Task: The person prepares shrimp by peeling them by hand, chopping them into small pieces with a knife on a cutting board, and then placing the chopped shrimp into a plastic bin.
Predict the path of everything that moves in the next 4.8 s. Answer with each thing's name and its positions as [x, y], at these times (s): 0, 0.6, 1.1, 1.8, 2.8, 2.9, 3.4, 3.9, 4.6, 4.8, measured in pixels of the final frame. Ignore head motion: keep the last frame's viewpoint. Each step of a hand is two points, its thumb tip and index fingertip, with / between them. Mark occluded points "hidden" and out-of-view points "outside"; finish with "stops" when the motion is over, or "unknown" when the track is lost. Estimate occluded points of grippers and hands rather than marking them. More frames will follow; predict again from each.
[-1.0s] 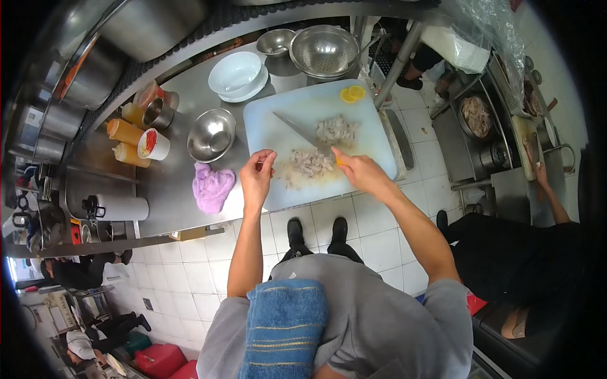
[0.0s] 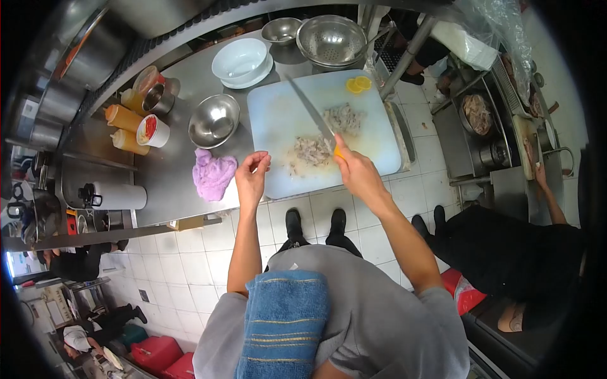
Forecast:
chef's knife with orange handle: [321, 124] [319, 121] [325, 145] [324, 153] [358, 186] [371, 197] [355, 190] [358, 190] [331, 196] [317, 197]
pile of chopped shrimp: [311, 151] [311, 151] [307, 150] [307, 148] [320, 151] [319, 151] [310, 154] [310, 154] [307, 154] [295, 145]
left hand: [267, 157]/[265, 155] [274, 168]/[272, 162] [309, 152]/[293, 139] [309, 144]/[302, 136] [316, 146]/[300, 124] [312, 141]/[303, 128] [303, 140]/[300, 136] [287, 140]/[290, 135] [283, 143]/[277, 136] [295, 135]/[289, 129]
right hand: [339, 161]/[337, 134] [332, 160]/[334, 133] [332, 175]/[336, 152] [334, 185]/[337, 162] [379, 220]/[385, 186] [395, 234]/[398, 209] [372, 225]/[374, 205] [379, 223]/[379, 201] [339, 227]/[338, 212] [319, 227]/[323, 210]

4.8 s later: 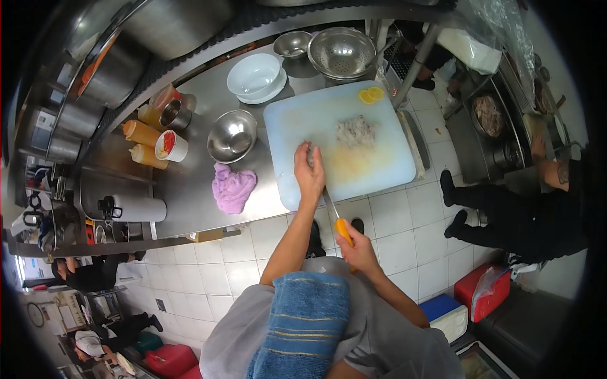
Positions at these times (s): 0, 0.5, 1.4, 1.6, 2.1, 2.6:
chef's knife with orange handle: [335, 208] [356, 188] [369, 210] [380, 214] [340, 215] [305, 192]
pile of chopped shrimp: [312, 158] [293, 154] [237, 142] stops
left hand: [312, 149]/[305, 143] [272, 145]/[280, 139] [305, 173]/[306, 167] [314, 187]/[314, 176] [314, 191]/[313, 178] [293, 168]/[256, 133]
right hand: [338, 238]/[341, 221] [364, 230]/[369, 205] [388, 244]/[386, 226] [393, 248]/[393, 231] [359, 243]/[357, 227] [331, 215]/[323, 200]

